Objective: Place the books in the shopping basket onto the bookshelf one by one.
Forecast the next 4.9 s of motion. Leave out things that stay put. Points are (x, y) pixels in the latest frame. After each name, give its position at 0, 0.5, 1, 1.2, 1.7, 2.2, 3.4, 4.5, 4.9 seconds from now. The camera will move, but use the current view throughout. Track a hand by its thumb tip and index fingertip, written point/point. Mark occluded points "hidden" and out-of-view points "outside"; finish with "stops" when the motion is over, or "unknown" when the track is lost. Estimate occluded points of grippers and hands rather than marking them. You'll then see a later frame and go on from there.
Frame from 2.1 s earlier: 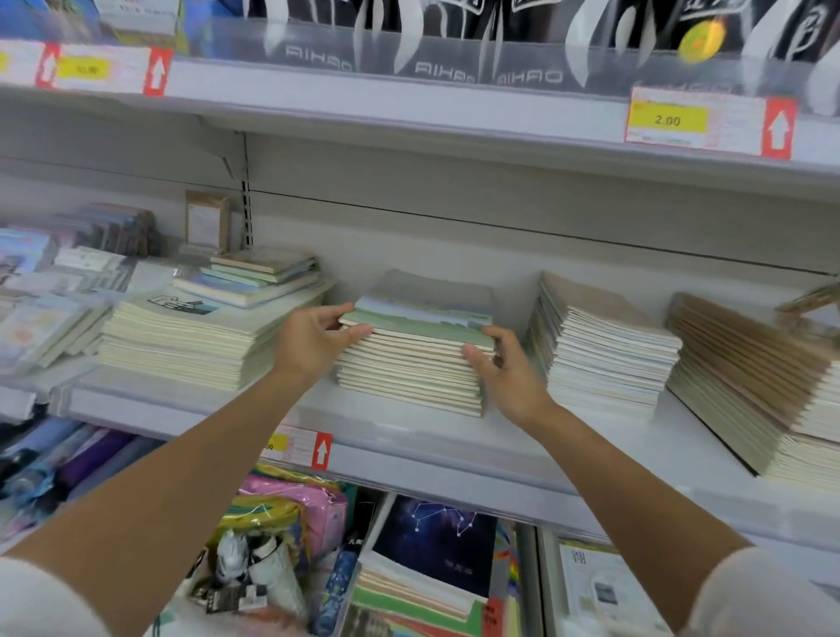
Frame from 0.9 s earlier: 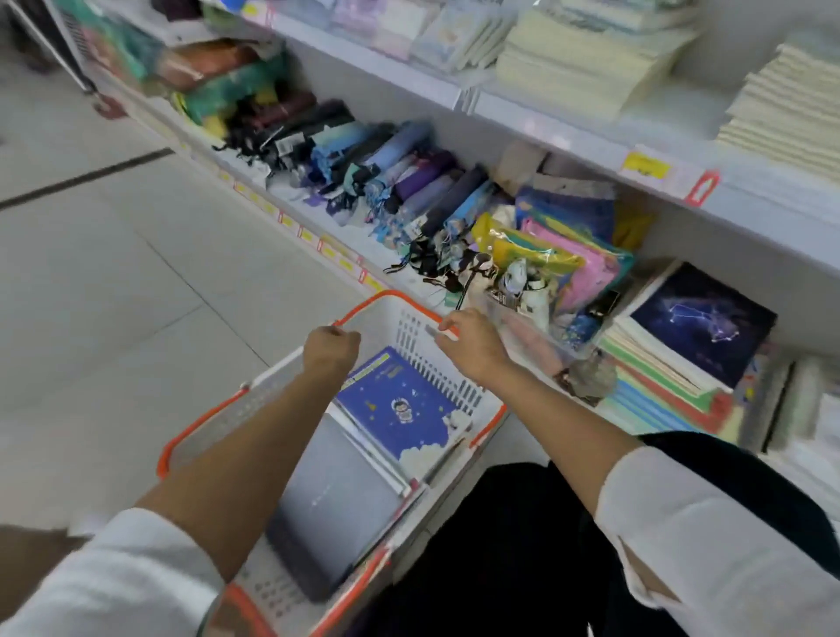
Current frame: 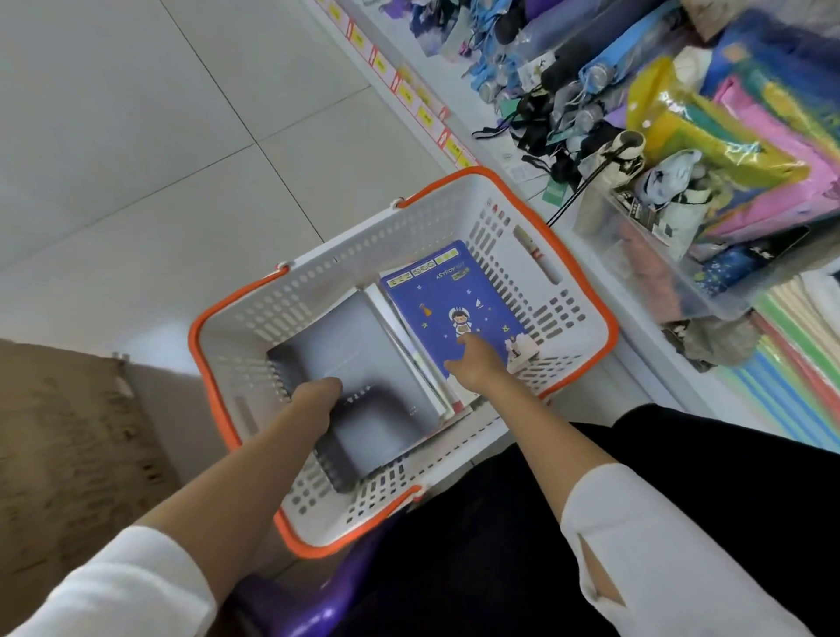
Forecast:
blue astronaut notebook: (457, 315) (459, 316) (444, 315) (411, 339) (391, 357) (506, 282) hidden hidden hidden
dark gray notebook: (357, 387) (371, 377) (361, 378) (346, 388) (325, 378) (406, 319) hidden hidden hidden
left hand: (338, 388)/(323, 396) (351, 385)/(335, 397) (308, 369)/(318, 383) (289, 343)/(331, 367) (356, 352)/(352, 350) (441, 265)/(461, 266) unknown
right hand: (448, 361)/(462, 338) (453, 380)/(462, 341) (445, 363)/(443, 339) (402, 402)/(412, 393) (427, 381)/(426, 350) (582, 319)/(559, 299) unknown

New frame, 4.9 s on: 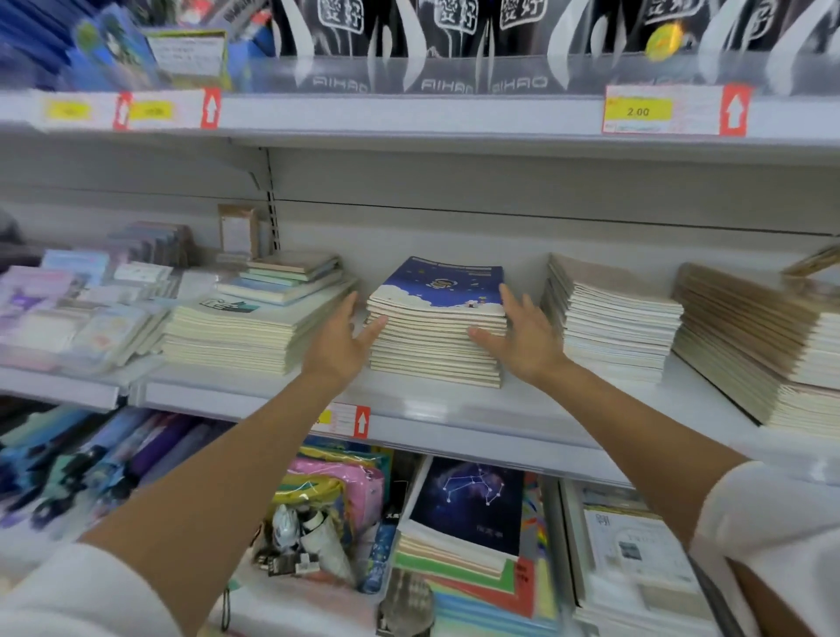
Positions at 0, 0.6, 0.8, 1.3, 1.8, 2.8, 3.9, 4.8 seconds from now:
white notebook with yellow drawing: hidden outside outside outside outside outside (156, 597) (434, 290)
left hand: (387, 318)/(363, 297) (113, 561)/(86, 614) outside outside outside outside (127, 568)/(157, 570) (369, 318)/(357, 302)
right hand: (467, 332)/(501, 288) (231, 553)/(229, 553) outside outside outside outside (313, 520)/(300, 508) (476, 337)/(501, 306)

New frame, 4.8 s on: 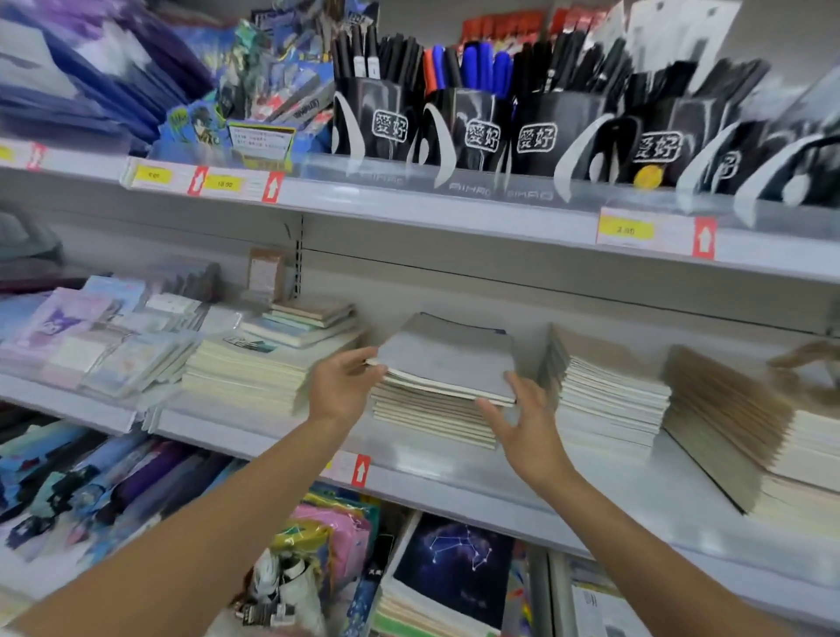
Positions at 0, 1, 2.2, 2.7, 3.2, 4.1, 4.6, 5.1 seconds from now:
left hand: (381, 372)/(371, 355) (394, 365)/(386, 345) outside outside outside outside outside outside
right hand: (478, 401)/(503, 372) (482, 371)/(508, 361) outside outside outside outside outside outside

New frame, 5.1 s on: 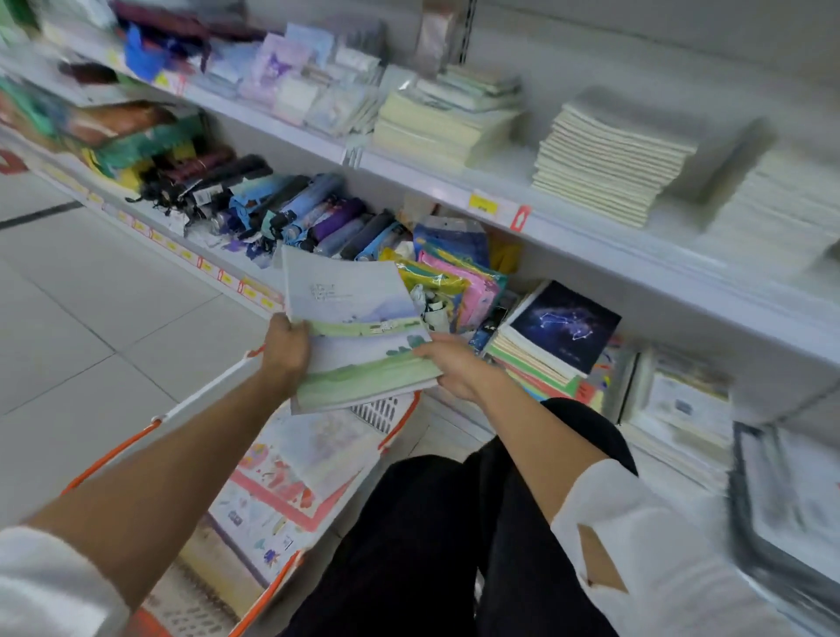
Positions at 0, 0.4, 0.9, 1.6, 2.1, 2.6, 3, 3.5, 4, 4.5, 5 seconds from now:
green landscape notebook: (358, 328) (495, 204) (647, 100) (644, 108) stops
pastel notebook with house drawing: (322, 447) (322, 447) (322, 447) (322, 447) (322, 447) (322, 447) (322, 447) (322, 447) (322, 447) (311, 428) (313, 431)
pink patterned notebook: (282, 483) (282, 483) (282, 483) (282, 483) (282, 483) (282, 483) (282, 483) (282, 483) (282, 483) (282, 483) (287, 370)
left hand: (300, 325)/(301, 327) (426, 188)/(425, 191) (563, 117)/(567, 91) (568, 116)/(561, 101) (574, 111)/(559, 107) (546, 117)/(541, 123) (429, 211)/(436, 226) (263, 371)/(279, 381) (225, 517)/(229, 523) (288, 454)/(285, 473) (301, 465)/(294, 468)
right hand: (411, 359)/(403, 344) (556, 240)/(550, 229) (694, 140)/(702, 137) (655, 148)/(686, 133) (665, 134)/(685, 126) (669, 144)/(718, 114) (494, 238)/(501, 229) (322, 376)/(332, 379) (321, 425)/(334, 415) (352, 423)/(344, 414) (358, 423)/(353, 413)

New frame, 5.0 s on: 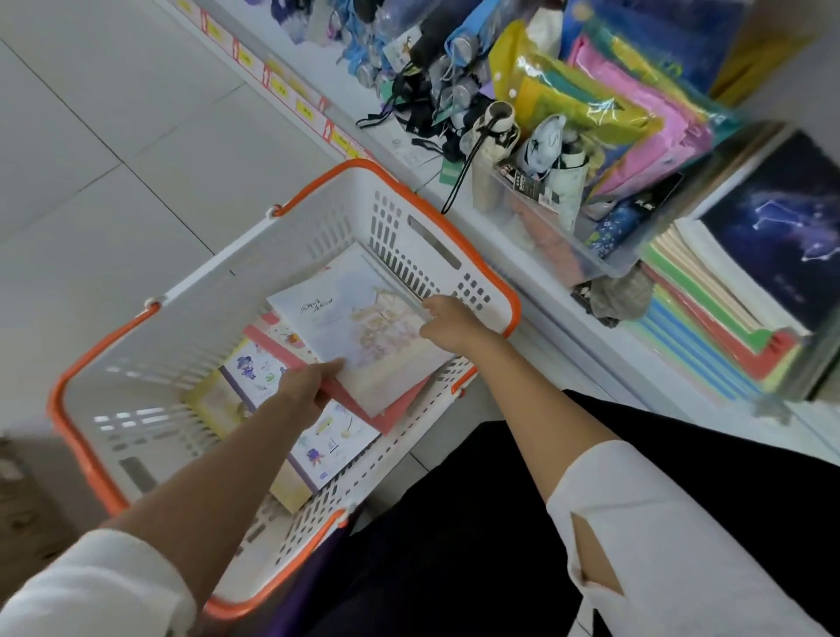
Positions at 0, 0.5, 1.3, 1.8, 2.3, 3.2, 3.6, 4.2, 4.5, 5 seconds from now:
pastel notebook with house drawing: (365, 328) (391, 297) outside hidden outside outside outside stops
pink patterned notebook: (308, 355) (281, 265) hidden hidden hidden hidden hidden hidden hidden hidden
left hand: (348, 368)/(340, 367) (337, 346)/(353, 312) outside unknown
right hand: (425, 330)/(419, 311) (437, 317)/(437, 282) unknown

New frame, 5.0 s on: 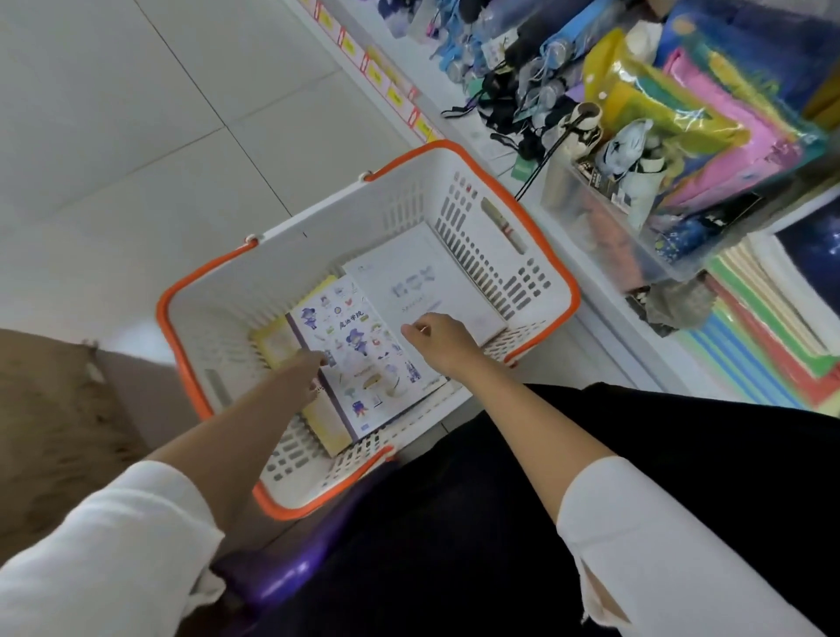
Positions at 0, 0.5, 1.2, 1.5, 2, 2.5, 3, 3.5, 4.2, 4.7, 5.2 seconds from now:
white notebook with small lettering: (423, 292) (423, 292) (428, 293) (392, 311) (389, 314) (527, 215) outside hidden hidden hidden hidden
left hand: (327, 369)/(318, 366) (341, 362)/(328, 370) (333, 354)/(350, 358) (317, 325)/(364, 345) (361, 317)/(369, 314) (484, 200)/(492, 191) outside unknown
right hand: (404, 326)/(412, 336) (430, 337)/(435, 324) (425, 358)/(429, 330) (382, 383)/(394, 375) (441, 307)/(448, 296) (613, 264)/(608, 242) outside unknown

